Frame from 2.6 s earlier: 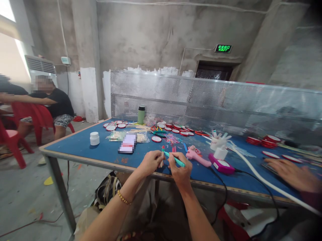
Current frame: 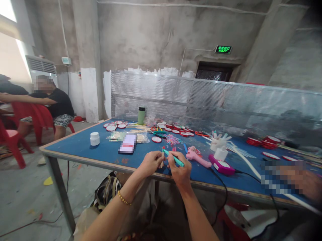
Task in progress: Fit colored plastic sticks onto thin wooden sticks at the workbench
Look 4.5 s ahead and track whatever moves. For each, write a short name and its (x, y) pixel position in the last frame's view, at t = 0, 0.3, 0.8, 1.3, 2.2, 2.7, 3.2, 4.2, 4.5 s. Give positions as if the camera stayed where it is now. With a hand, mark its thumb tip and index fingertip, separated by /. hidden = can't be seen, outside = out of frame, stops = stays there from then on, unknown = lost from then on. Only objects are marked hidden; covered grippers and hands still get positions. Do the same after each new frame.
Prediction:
teal marker pen: (174, 158) (174, 158) (177, 159) (188, 150) (181, 155) stops
pink marker pen: (176, 149) (176, 149) (176, 149) (176, 149) (176, 149) (176, 149) (177, 152) (186, 139) (203, 136)
right hand: (170, 155)/(168, 155) (169, 156)/(168, 156) (174, 154)/(171, 153) (186, 149)/(184, 145) (182, 146)/(183, 148) (174, 153)/(174, 155) (181, 148)/(178, 148) (184, 142)/(183, 142) (206, 133)/(203, 134)

